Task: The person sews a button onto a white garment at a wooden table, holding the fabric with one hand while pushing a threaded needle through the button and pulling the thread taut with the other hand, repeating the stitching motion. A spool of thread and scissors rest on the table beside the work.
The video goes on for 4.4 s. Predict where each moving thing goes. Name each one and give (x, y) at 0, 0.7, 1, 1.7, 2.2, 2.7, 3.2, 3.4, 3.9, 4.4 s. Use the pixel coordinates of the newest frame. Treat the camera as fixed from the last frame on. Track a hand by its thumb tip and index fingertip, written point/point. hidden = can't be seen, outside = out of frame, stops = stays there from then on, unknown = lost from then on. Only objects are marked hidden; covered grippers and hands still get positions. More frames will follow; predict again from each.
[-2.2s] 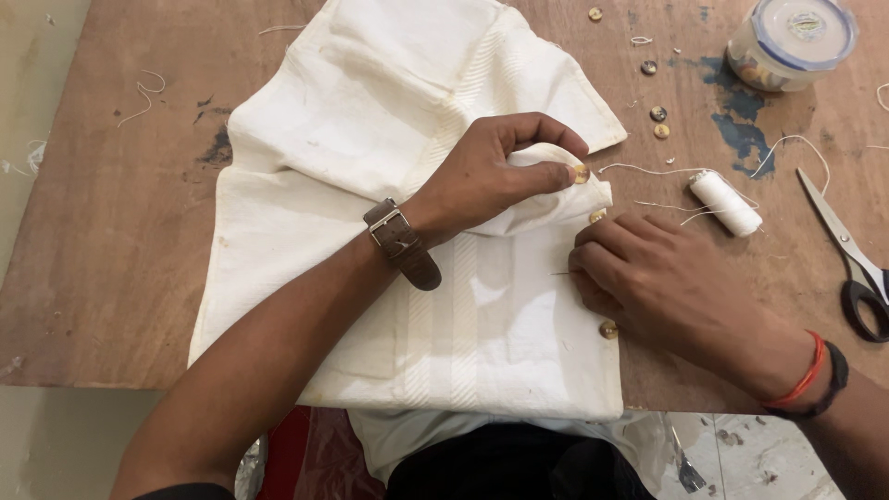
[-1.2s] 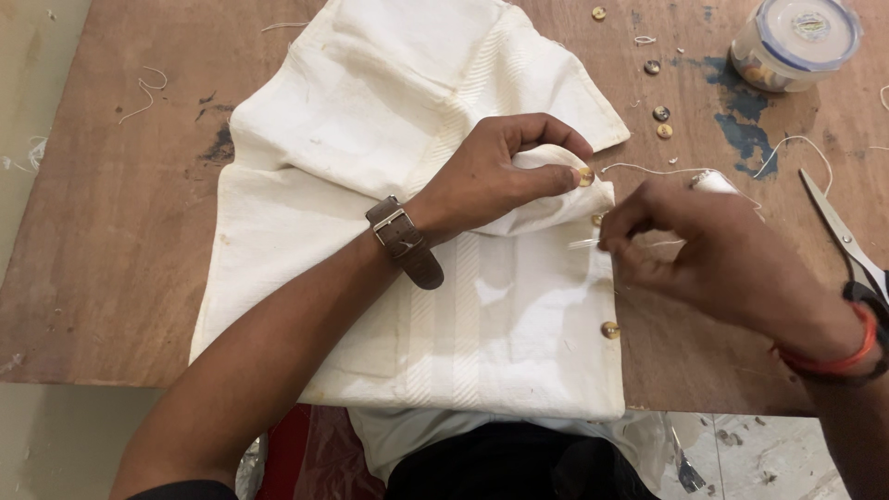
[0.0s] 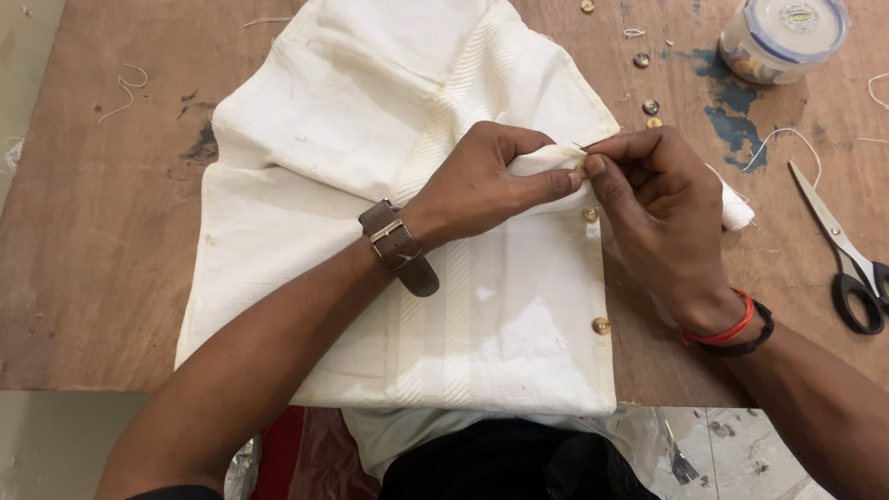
sewing needle with white thread: (582, 149) (599, 148) (600, 150) (598, 150) (594, 158) (592, 162) (579, 167) (580, 165) (578, 166) (604, 163)
left hand: (579, 180)/(572, 181) (569, 164)/(577, 156) (573, 166)/(581, 155) (577, 170)/(585, 160) (580, 173)/(587, 165) (576, 171)/(575, 171) (572, 172)/(570, 173) (574, 174)/(569, 175) (571, 174)/(565, 180) (574, 164)/(572, 163)
right hand: (593, 166)/(598, 152) (627, 147)/(626, 135) (628, 148)/(617, 135) (610, 169)/(600, 158) (608, 167)/(605, 159) (600, 175)/(591, 157) (586, 184)/(587, 165) (582, 183)/(592, 168) (576, 191)/(576, 176) (627, 148)/(646, 120)

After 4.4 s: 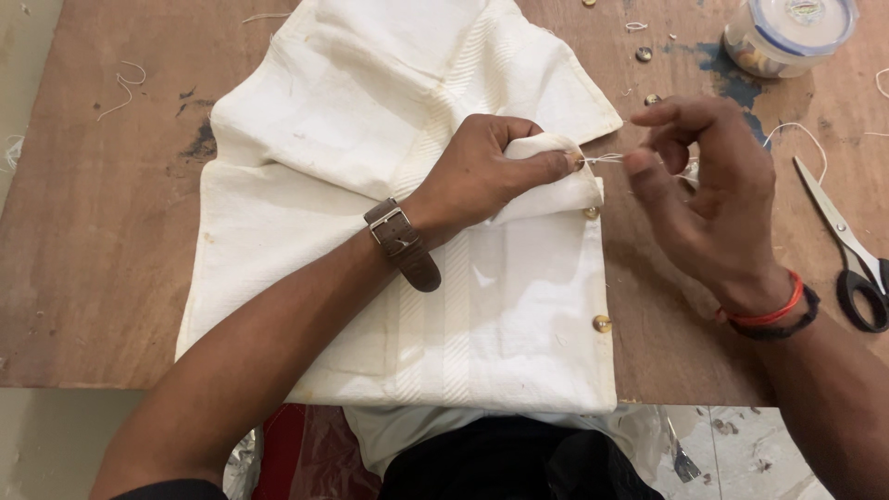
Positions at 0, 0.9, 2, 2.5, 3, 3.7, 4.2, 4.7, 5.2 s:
sewing needle with white thread: (604, 160) (598, 161) (587, 162) (668, 115) (653, 129) (587, 172) (582, 169) (590, 155) (599, 138)
left hand: (574, 161)/(572, 160) (572, 164)/(563, 170) (569, 165)/(568, 165) (574, 165)/(563, 172) (570, 167)/(562, 171) (571, 171)/(566, 172) (575, 179)/(562, 180) (578, 175)/(573, 176) (569, 168)/(565, 175)
right hand: (627, 145)/(647, 117) (607, 179)/(612, 152) (592, 178)/(602, 152) (705, 107)/(713, 112) (686, 101)/(702, 90) (595, 179)/(613, 174) (588, 184)/(583, 172) (603, 167)/(589, 156) (611, 159)/(613, 128)

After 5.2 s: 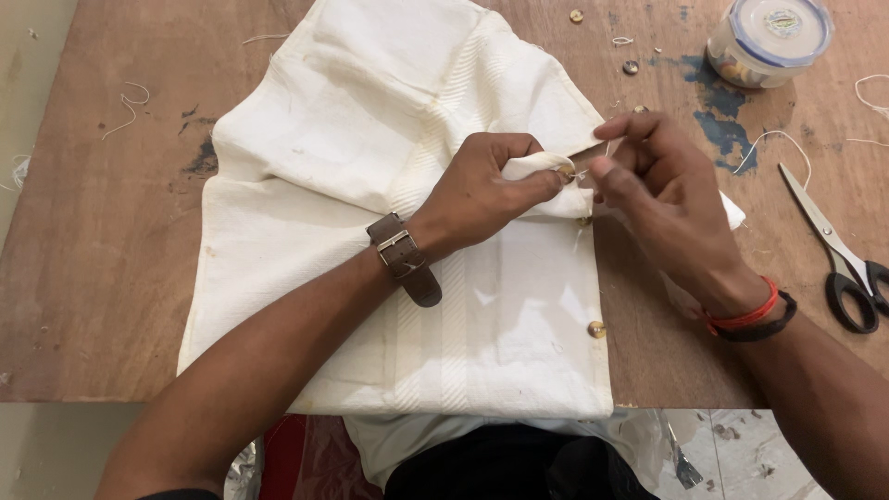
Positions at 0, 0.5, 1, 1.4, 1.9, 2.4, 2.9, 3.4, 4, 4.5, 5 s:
sewing needle with white thread: (589, 150) (590, 156) (582, 153) (575, 161) (574, 165) (574, 168) (578, 151) (579, 147) (638, 134) (597, 168) (659, 121)
left hand: (561, 179)/(558, 185) (558, 173)/(560, 177) (556, 174)/(557, 182) (556, 177)/(555, 186) (556, 182)/(550, 193) (557, 171)/(565, 167) (562, 173)/(570, 160) (562, 178)/(569, 163) (567, 192)/(573, 184) stops
right hand: (601, 170)/(603, 141) (616, 158)/(609, 133) (608, 167)/(594, 135) (581, 173)/(576, 138) (570, 183)/(552, 142) (571, 181)/(593, 121) (571, 175)/(591, 139) (596, 150)/(577, 159) (676, 110)/(661, 126) (603, 184)/(590, 155) (694, 101)/(704, 90)

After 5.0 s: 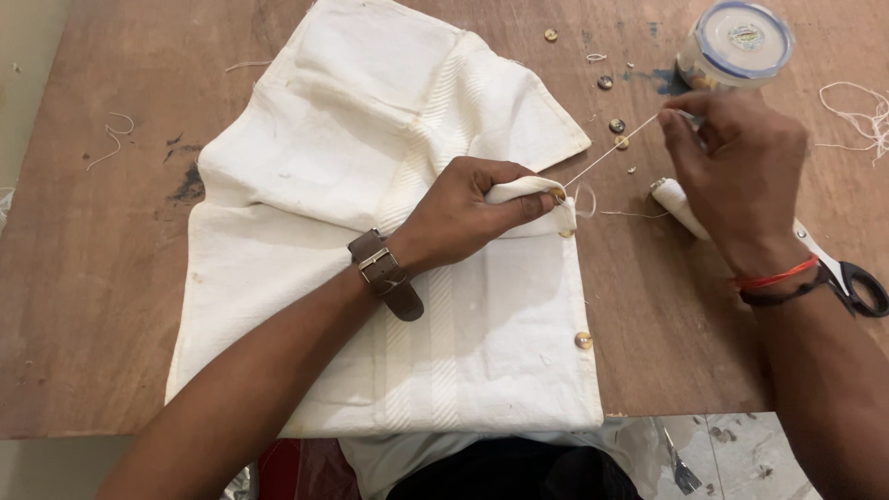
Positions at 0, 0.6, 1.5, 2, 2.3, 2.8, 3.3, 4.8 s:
sewing needle with white thread: (633, 135) (570, 185) (574, 182) (571, 181) (576, 178) (570, 185) stops
right hand: (665, 115)/(673, 104) (577, 192)/(567, 183) (584, 195)/(564, 180) (576, 191)/(576, 187) (582, 193)/(577, 160) (594, 188)/(575, 185) (590, 191)/(575, 179) (580, 198)/(567, 183)

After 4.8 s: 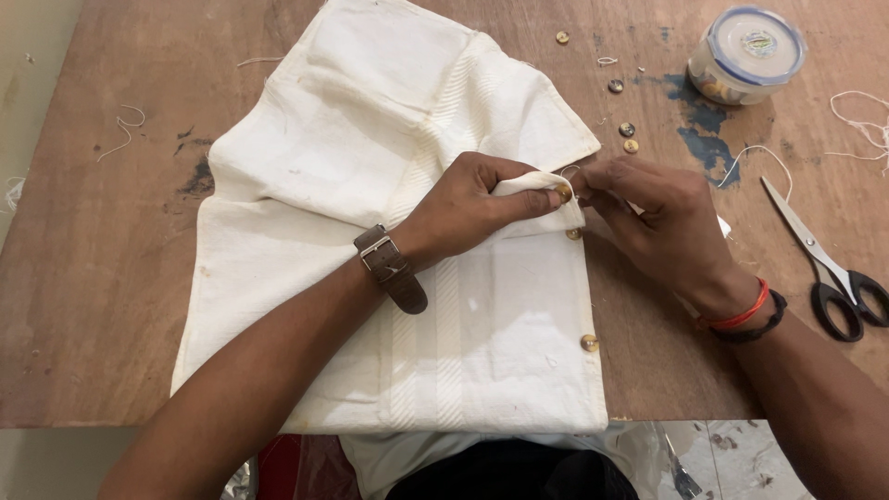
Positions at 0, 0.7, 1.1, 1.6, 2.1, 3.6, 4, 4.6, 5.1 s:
sewing needle with white thread: (576, 183) (578, 182) (576, 180) (573, 176) (572, 173) (675, 123) (661, 151) (575, 193) (624, 157)
left hand: (555, 204)/(565, 195) (554, 199)/(561, 193) (556, 201)/(567, 192) (556, 203)/(564, 194) (555, 199)/(562, 193) (544, 192)/(545, 197) stops
right hand: (587, 199)/(574, 184) (599, 188)/(588, 178) (592, 197)/(581, 181) (581, 199)/(569, 178) (588, 190)/(588, 159) (748, 114)/(758, 116) (757, 98)/(766, 94) (592, 202)/(596, 193) (655, 140)/(667, 150)

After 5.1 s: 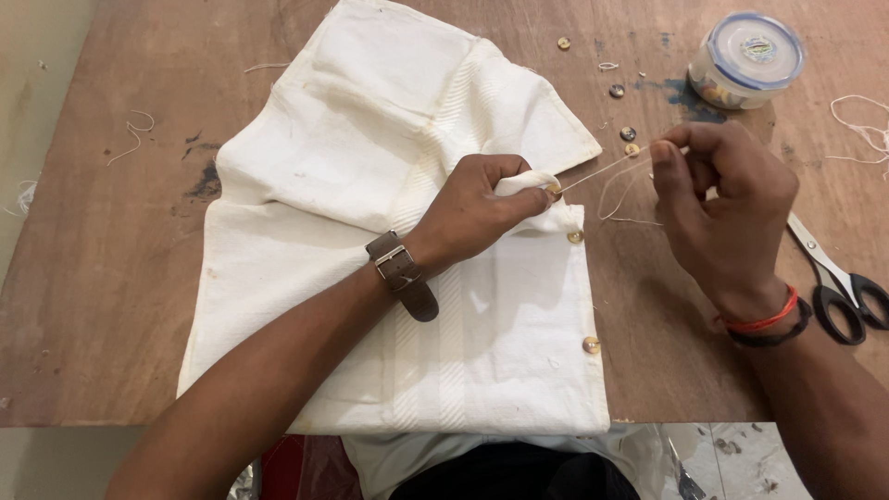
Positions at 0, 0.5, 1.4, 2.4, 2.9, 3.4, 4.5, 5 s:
sewing needle with white thread: (625, 158) (613, 187) (573, 190) (572, 187) (559, 188) (566, 182) (573, 194) (568, 176)
left hand: (547, 195)/(548, 201) (544, 196)/(546, 200) (541, 196)/(541, 202) (542, 199)/(542, 204) (544, 201)/(546, 202) (544, 204)/(541, 205) (550, 194)/(558, 181) (554, 200)/(563, 186)
right hand: (656, 142)/(667, 151) (662, 155)/(663, 142) (601, 192)/(583, 176) (597, 192)/(585, 188) (582, 198)/(566, 189) (570, 210)/(558, 196) (553, 211)/(572, 181) (564, 191)/(563, 191)

